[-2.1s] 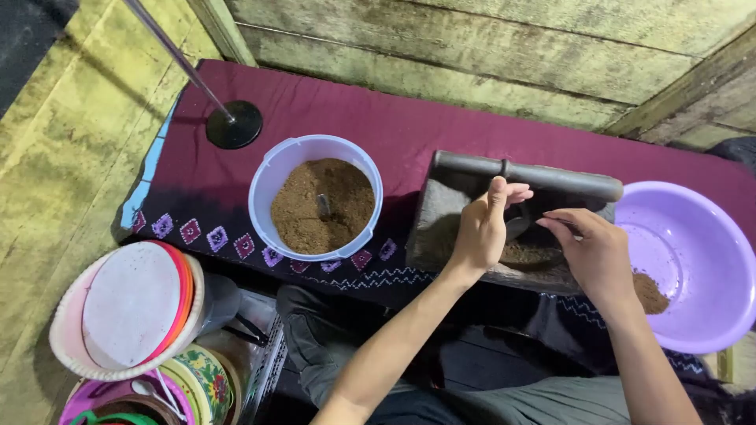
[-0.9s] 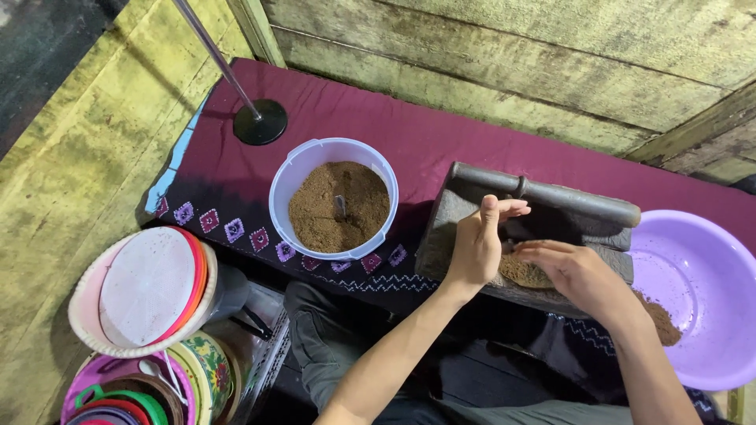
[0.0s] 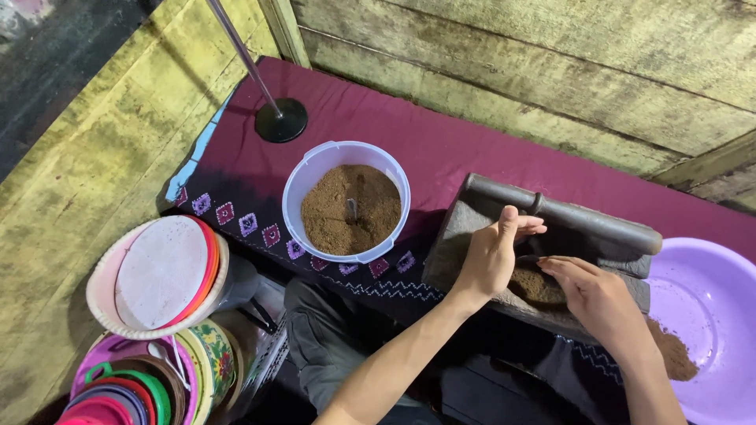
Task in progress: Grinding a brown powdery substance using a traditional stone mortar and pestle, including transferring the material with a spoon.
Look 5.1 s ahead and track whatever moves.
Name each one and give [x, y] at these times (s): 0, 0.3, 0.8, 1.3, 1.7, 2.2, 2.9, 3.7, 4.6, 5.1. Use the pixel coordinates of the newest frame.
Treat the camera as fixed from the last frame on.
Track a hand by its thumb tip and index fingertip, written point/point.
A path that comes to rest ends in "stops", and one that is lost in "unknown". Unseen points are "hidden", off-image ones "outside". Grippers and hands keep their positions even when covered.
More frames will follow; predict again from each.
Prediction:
metal spoon: [532, 261] [528, 250] [526, 268] [532, 276] [537, 264] [546, 256] [563, 289] [571, 304] [573, 295] [576, 297]
left hand: [510, 209]/[542, 227] [513, 211]/[543, 229] [504, 212]/[541, 228] [491, 214]/[542, 224] [489, 214]/[543, 224] [499, 217]/[546, 224] [505, 220]/[551, 228] [511, 222]/[549, 232] stops
right hand: [559, 280]/[543, 264] [553, 270]/[535, 257] [556, 292]/[539, 282] [562, 290]/[538, 288] [569, 279]/[546, 275] [569, 269]/[553, 257] [595, 305]/[581, 301] [597, 307]/[586, 319] [634, 300]/[613, 321] [648, 300]/[622, 321]

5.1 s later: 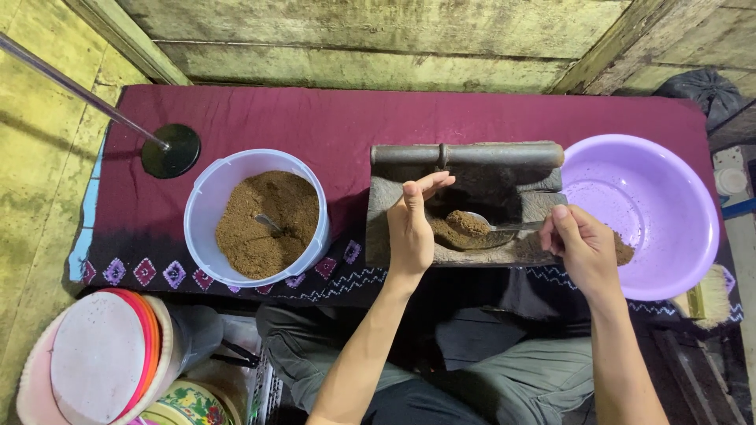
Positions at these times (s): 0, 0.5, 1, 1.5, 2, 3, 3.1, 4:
metal spoon: [501, 228] [504, 230] [525, 222] [637, 229] [750, 248] [671, 228] [666, 234] [650, 236]
left hand: [407, 186]/[450, 178] [412, 187]/[453, 181] [402, 183]/[444, 157] [514, 188]/[567, 156] [652, 188]/[673, 165] [636, 181]/[644, 180] stops
right hand: [559, 209]/[544, 235] [565, 212]/[549, 238] [601, 202]/[583, 229] outside/[739, 242] outside [697, 256]/[694, 248] [693, 259]/[692, 252] [684, 255]/[675, 250]

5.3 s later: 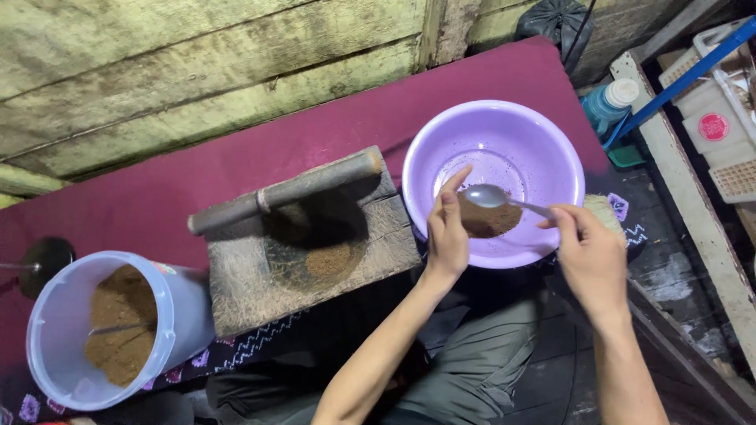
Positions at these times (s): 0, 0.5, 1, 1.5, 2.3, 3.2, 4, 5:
metal spoon: [513, 202] [436, 216] [280, 251] [289, 261] [293, 240] [319, 229] [337, 264] [343, 256]
left hand: [447, 195]/[469, 167] [329, 304]/[368, 213] [189, 270]/[254, 236] [175, 272]/[247, 235] [159, 280]/[230, 232] [167, 279]/[239, 239] [167, 276]/[240, 238] [178, 279]/[246, 241]
right hand: [560, 215]/[550, 210] [489, 264]/[482, 230] [307, 266]/[285, 262] [312, 266]/[299, 268] [325, 247]/[305, 244] [353, 222]/[358, 226] [354, 261]/[364, 261] [365, 253]/[366, 251]

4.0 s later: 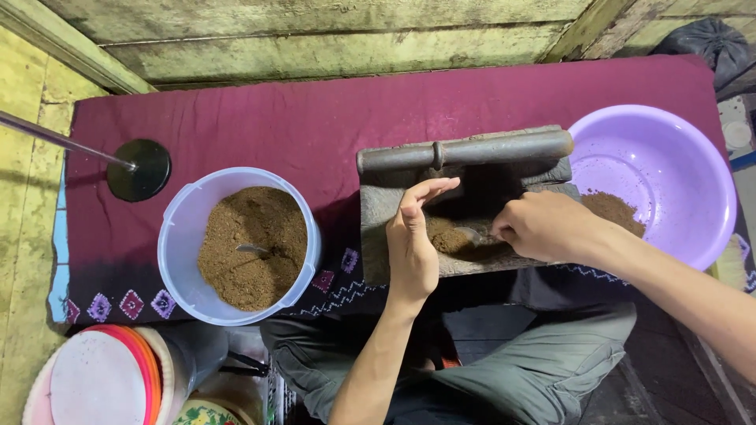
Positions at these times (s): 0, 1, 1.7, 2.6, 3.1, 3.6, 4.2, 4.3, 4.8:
metal spoon: [478, 235] [503, 228] [547, 219] outside [670, 213] [665, 208] [636, 206] [626, 199] [626, 186]
left hand: [400, 204]/[451, 183] [418, 209]/[460, 187] [419, 193]/[484, 158] [658, 168]/[715, 145] [633, 165]/[655, 156] [625, 164]/[647, 156] [596, 165]/[620, 153] stops
right hand: [506, 236]/[508, 239] [539, 230]/[527, 229] [609, 222]/[585, 224] outside [704, 231]/[693, 230] [696, 230]/[682, 215] [664, 223]/[654, 219] [653, 213]/[643, 213] [654, 196]/[642, 202]

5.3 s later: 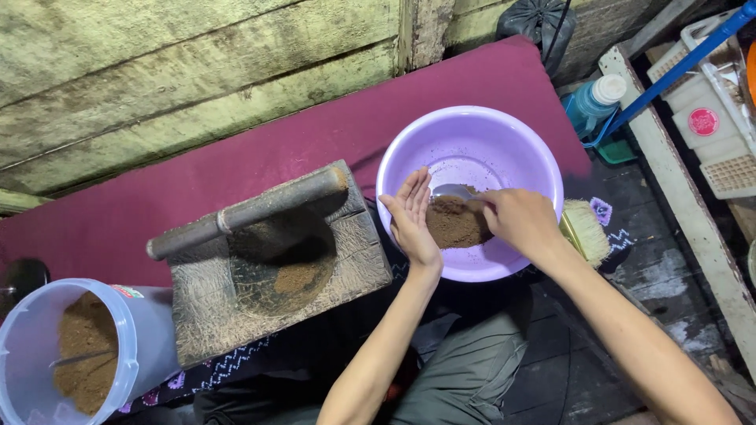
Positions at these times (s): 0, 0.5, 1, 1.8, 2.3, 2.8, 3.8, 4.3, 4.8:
metal spoon: [465, 196] [465, 229] [477, 210] [473, 205] [256, 286] [271, 258] [286, 246] [327, 264] [308, 284]
left hand: [377, 197]/[415, 170] [377, 201]/[417, 173] [378, 208]/[421, 176] [317, 269]/[371, 203] [128, 325]/[199, 256] [108, 326]/[198, 258] [111, 323]/[197, 267] [119, 319]/[201, 264] [118, 319]/[201, 260]
right hand: [492, 209]/[483, 201] [488, 239]/[486, 231] [502, 223]/[499, 220] [496, 214]/[497, 207] [295, 295]/[268, 291] [294, 264]/[284, 262] [306, 243]/[307, 243] [340, 259]/[355, 257] [322, 278]/[334, 284]

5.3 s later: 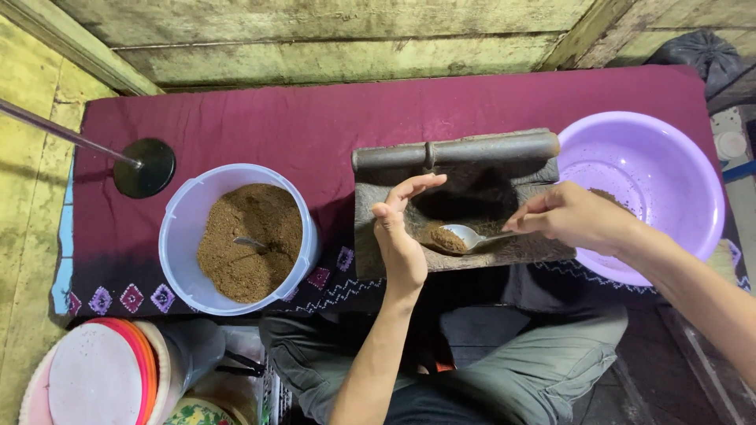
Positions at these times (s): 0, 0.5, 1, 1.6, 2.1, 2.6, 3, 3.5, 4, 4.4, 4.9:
metal spoon: [480, 240] [501, 225] [533, 227] [670, 247] [710, 238] [656, 202] [643, 199] [631, 206] [633, 196] [635, 212] [636, 208]
left hand: [371, 211]/[435, 180] [356, 208]/[413, 178] [411, 212]/[472, 171] [557, 191]/[656, 163] [639, 175]/[680, 145] [603, 163]/[615, 145] [601, 164]/[603, 144] [596, 165]/[612, 147] [588, 162]/[615, 147] [581, 161]/[607, 150] [578, 165]/[611, 159]
right hand: [519, 227]/[511, 232] [549, 213]/[538, 227] [594, 216]/[580, 223] outside/[735, 254] outside/[754, 252] [678, 220]/[666, 212] [673, 220]/[664, 212] [666, 217]/[652, 219] [669, 208]/[654, 209] [675, 217]/[659, 222] [675, 215]/[660, 218]

